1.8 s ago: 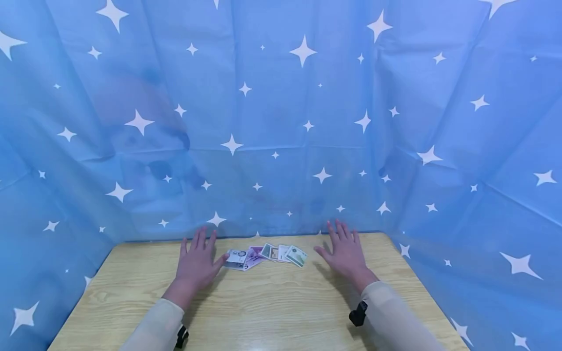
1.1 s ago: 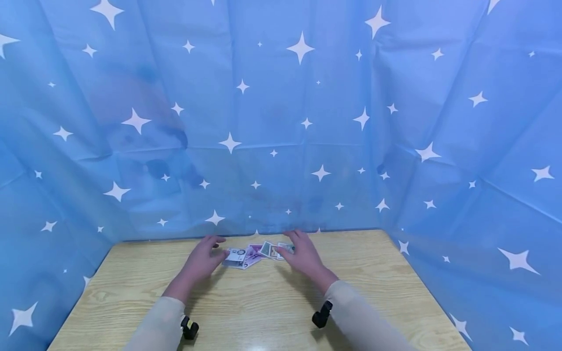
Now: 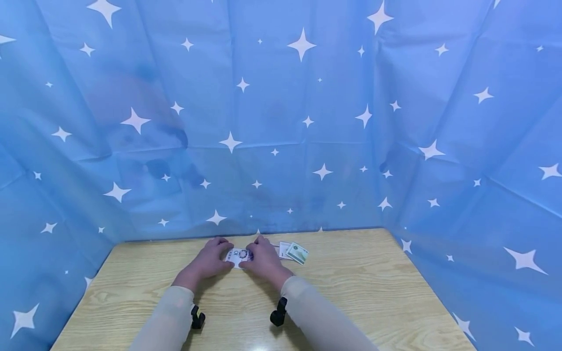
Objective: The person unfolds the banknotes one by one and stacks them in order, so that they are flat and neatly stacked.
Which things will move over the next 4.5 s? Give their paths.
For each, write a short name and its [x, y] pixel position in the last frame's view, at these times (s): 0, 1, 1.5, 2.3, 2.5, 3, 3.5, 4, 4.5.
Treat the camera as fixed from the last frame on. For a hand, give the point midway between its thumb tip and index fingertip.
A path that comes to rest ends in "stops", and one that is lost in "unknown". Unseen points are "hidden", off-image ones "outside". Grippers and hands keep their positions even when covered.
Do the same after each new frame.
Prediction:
blue-white 10 yuan banknote: [238, 256] [237, 258] [245, 258] [272, 272] [275, 271] [276, 271] [272, 271] [270, 274] [272, 277]
left hand: [240, 255] [238, 252] [243, 253] [270, 266] [273, 268] [274, 276] [271, 265] stops
right hand: [249, 258] [250, 254] [257, 251] [286, 263] [289, 263] [291, 262] [291, 274] [287, 284] [288, 267]

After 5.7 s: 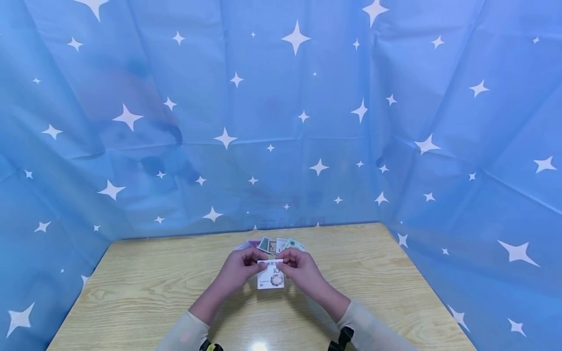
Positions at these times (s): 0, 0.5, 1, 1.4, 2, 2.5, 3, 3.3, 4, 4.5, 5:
right hand: [284, 263] [282, 262] [284, 266] [286, 266] [287, 267] [289, 265] [296, 263] [297, 264] [295, 268] stops

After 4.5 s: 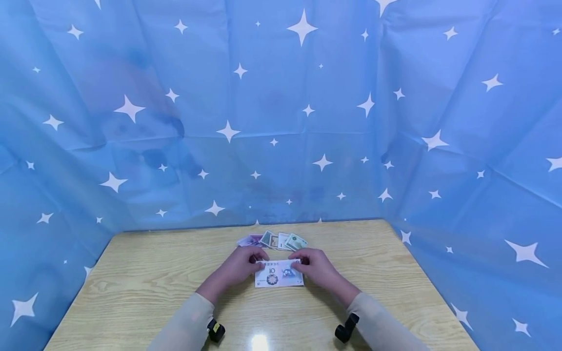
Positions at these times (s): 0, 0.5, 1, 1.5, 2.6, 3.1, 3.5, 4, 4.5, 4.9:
left hand: [273, 264] [272, 268] [271, 268] [270, 267] [253, 244] [250, 240] [252, 244] stops
right hand: [296, 263] [294, 265] [296, 267] [296, 267] [282, 251] [264, 239] [258, 239] stops

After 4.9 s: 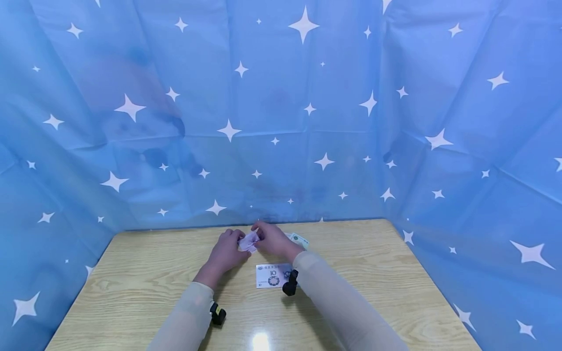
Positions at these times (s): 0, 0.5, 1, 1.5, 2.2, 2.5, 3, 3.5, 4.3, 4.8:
purple 5 yuan banknote: [249, 242] [252, 242] [259, 246] [269, 254] [277, 262] stops
left hand: [253, 246] [254, 239] [260, 240] [271, 246] [279, 254] stops
right hand: [259, 238] [261, 234] [269, 238] [281, 246] [291, 256] [291, 257] [291, 255] [290, 256] [294, 262] [294, 262]

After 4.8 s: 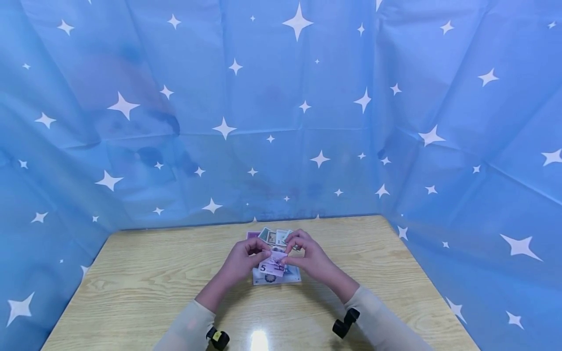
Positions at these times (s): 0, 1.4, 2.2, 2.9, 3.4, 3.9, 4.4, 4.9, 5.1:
left hand: [276, 252] [274, 253] [269, 251] [271, 255] [270, 260] [270, 262] stops

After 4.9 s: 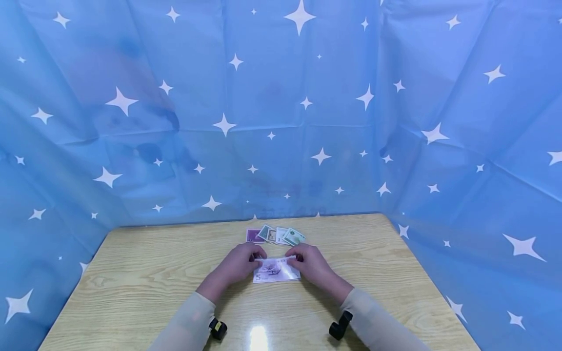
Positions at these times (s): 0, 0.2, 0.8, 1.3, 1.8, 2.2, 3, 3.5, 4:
left hand: [270, 263] [270, 262] [268, 264] [269, 264] [269, 263] [269, 259] [278, 246] [295, 233] [301, 233]
right hand: [293, 261] [293, 261] [293, 263] [292, 262] [293, 261] [298, 255] [308, 245] [309, 241] [307, 241]

